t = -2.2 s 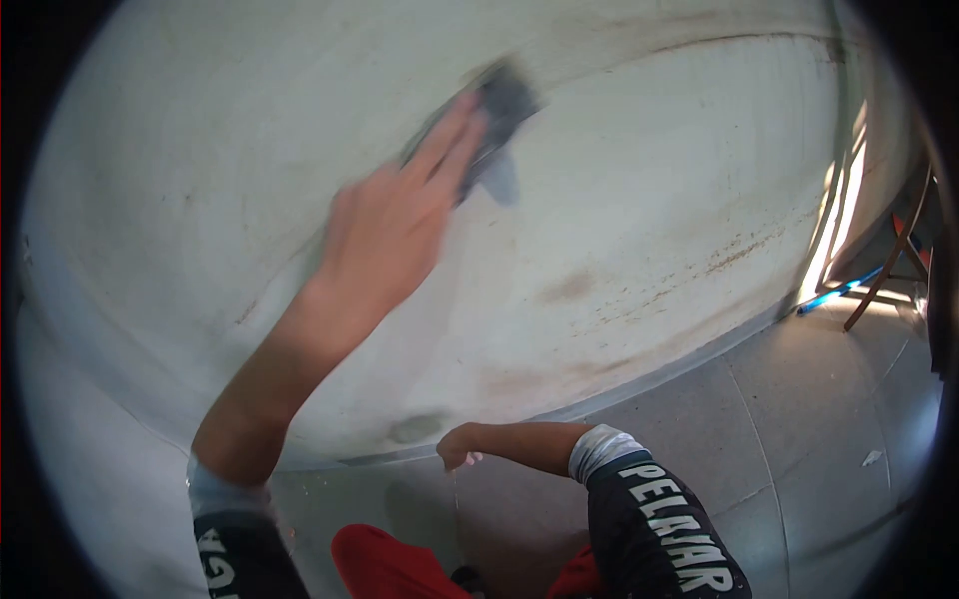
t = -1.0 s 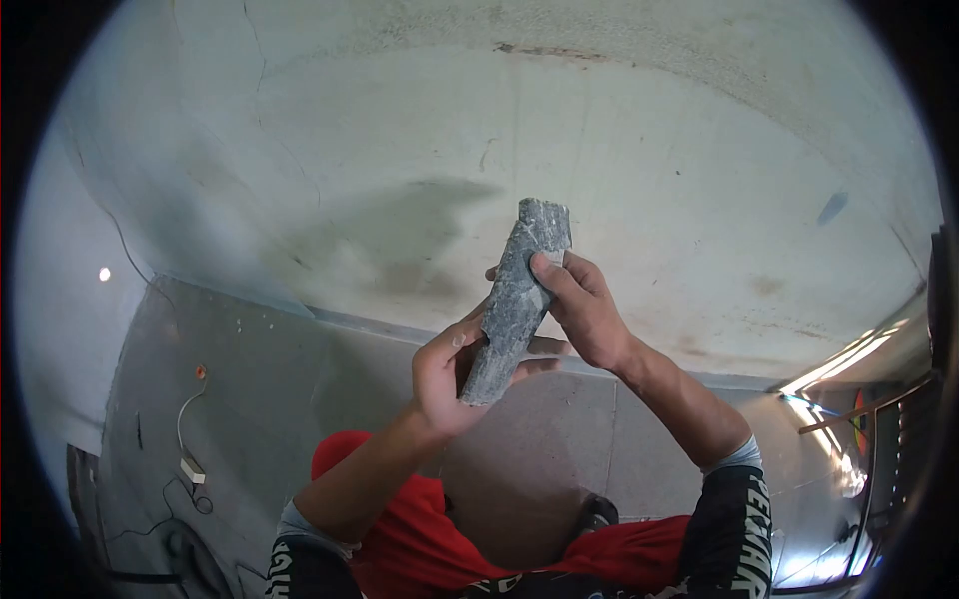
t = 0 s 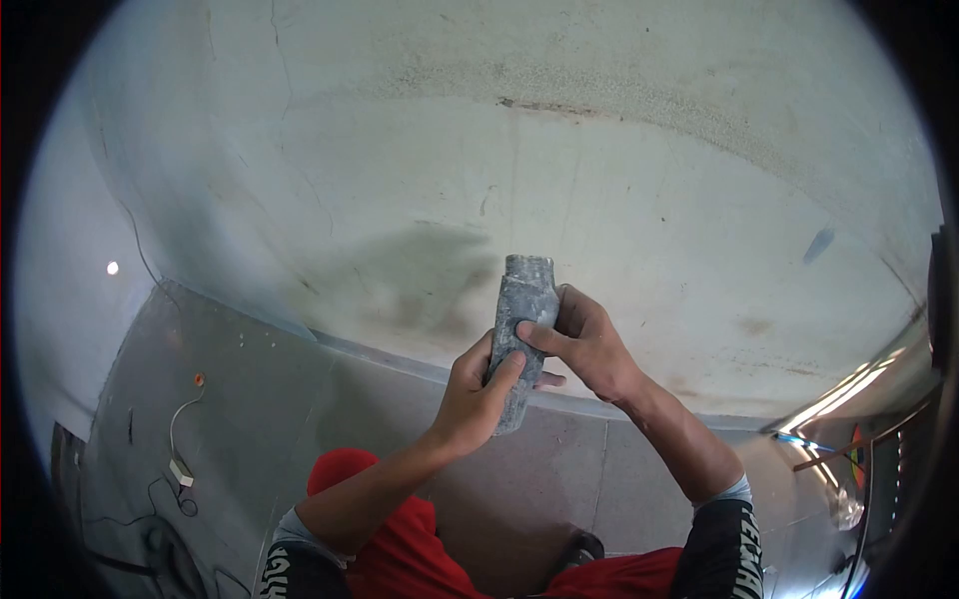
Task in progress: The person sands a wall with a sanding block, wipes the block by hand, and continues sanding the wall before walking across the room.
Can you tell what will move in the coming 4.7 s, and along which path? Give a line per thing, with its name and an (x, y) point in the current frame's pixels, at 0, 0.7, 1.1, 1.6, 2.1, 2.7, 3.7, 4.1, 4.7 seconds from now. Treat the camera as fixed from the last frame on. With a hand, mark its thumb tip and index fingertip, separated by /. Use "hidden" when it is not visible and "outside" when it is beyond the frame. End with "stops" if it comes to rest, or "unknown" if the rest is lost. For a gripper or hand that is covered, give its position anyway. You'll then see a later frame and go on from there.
gray sanding block: (521, 338) (530, 334) (517, 338) (442, 355) (420, 370) (300, 342) (221, 184) (235, 192) (213, 173)
left hand: (528, 349)/(538, 327) (521, 366)/(534, 355) (512, 397)/(499, 370) (417, 544)/(396, 511) (372, 564)/(365, 535) (270, 542)/(284, 526) (220, 469)/(239, 452) (221, 471)/(239, 454) (227, 487)/(244, 471)
right hand: (520, 327)/(529, 309) (559, 282)/(538, 281) (499, 338)/(479, 318) (429, 349)/(416, 330) (405, 370)/(398, 340) (302, 363)/(300, 331) (230, 193)/(214, 181) (246, 203)/(230, 187) (224, 183)/(207, 171)

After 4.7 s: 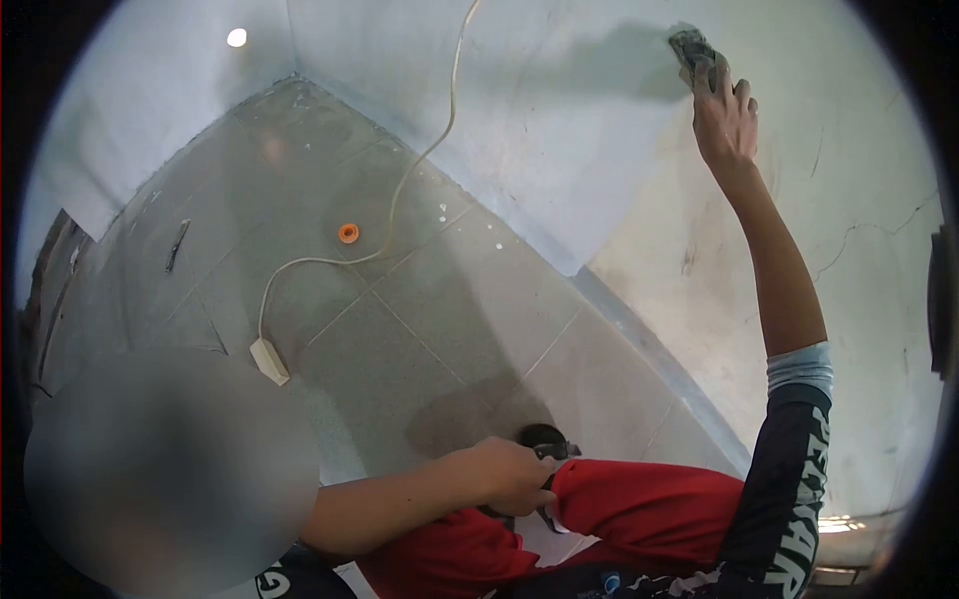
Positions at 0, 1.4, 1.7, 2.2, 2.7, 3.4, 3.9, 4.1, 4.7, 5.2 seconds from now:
gray sanding block: (707, 72) (741, 125) (733, 77) (724, 147) (722, 155) (711, 126) (721, 131) (708, 76) (684, 221) (679, 250)
left hand: (552, 499)/(543, 462) (551, 508)/(544, 461) (544, 514)/(537, 467) (546, 522)/(537, 472) (545, 526)/(536, 477) (541, 521)/(538, 472) (539, 519)/(535, 468) (537, 521)/(530, 473) (523, 502)/(513, 457) (530, 502)/(523, 457)
right hand: (712, 98)/(702, 61) (738, 147)/(740, 111) (730, 107)/(730, 71) (731, 173)/(727, 135) (724, 174)/(719, 138) (713, 152)/(716, 116) (721, 156)/(721, 127) (707, 115)/(705, 78) (689, 244)/(681, 209) (685, 272)/(674, 243)

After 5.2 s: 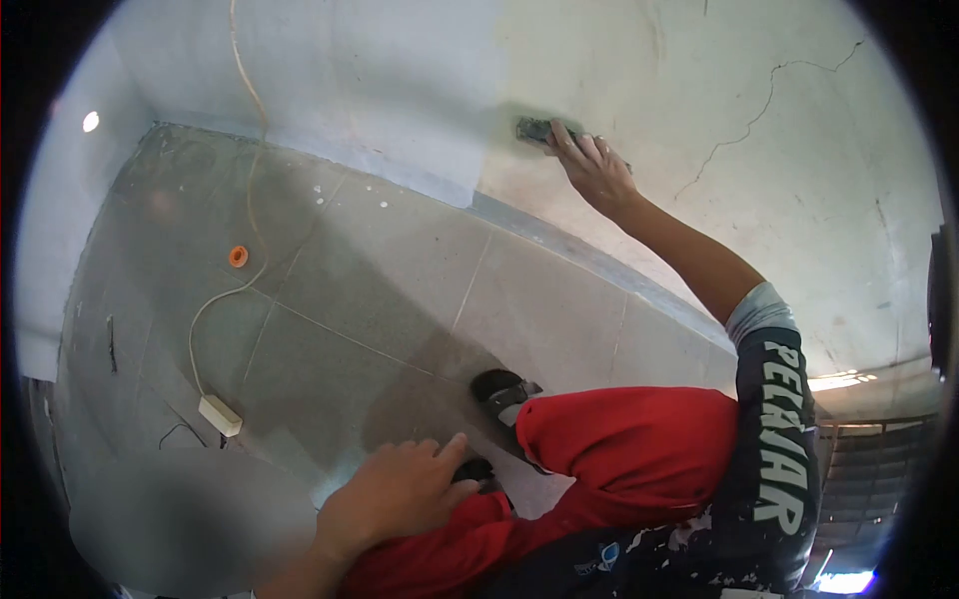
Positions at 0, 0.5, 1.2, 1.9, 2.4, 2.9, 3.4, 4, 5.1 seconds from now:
gray sanding block: (568, 142) (578, 156) (537, 311) (500, 340) (499, 327) (495, 327) (490, 330) (493, 334) (354, 329)
left hand: (471, 484)/(452, 433) (470, 464)/(452, 417) (472, 465)/(451, 412) (476, 474)/(452, 430) stops
right hand: (583, 164)/(559, 136) (590, 175)/(567, 145) (541, 332)/(526, 307) (500, 354)/(491, 344) (496, 344)/(497, 337) (490, 348)/(490, 337) (488, 349)/(490, 338) (489, 347)/(493, 338) (342, 366)/(366, 366)

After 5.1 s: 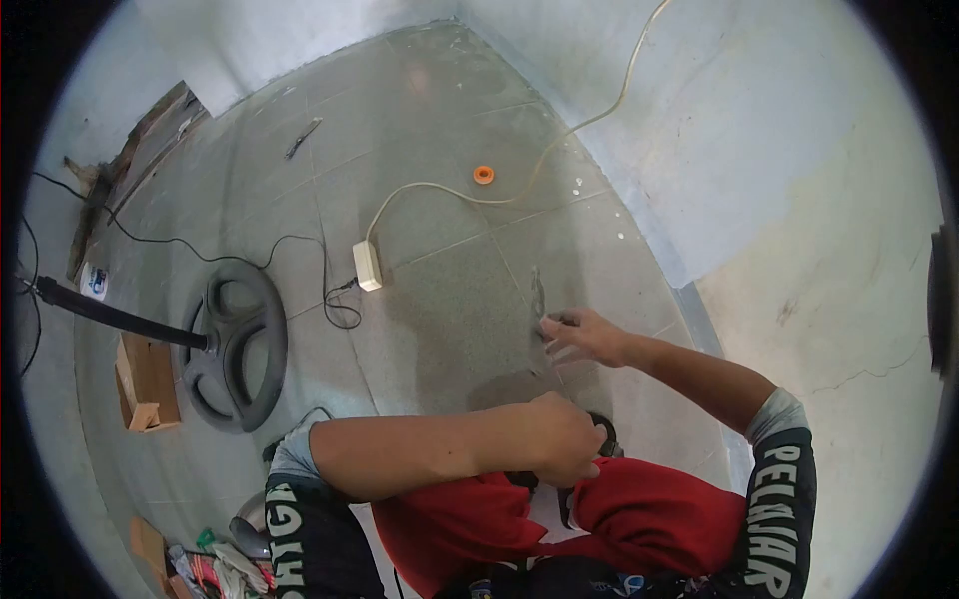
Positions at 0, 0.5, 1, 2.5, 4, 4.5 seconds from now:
gray sanding block: (539, 304) (472, 280) (472, 280) (472, 280) (472, 280) hidden
left hand: (588, 472)/(589, 428) (581, 467)/(575, 425) (587, 453)/(581, 415) unknown
right hand: (544, 321)/(547, 336) (609, 413)/(618, 399) (613, 391)/(616, 379) (850, 463)/(825, 458) outside unknown

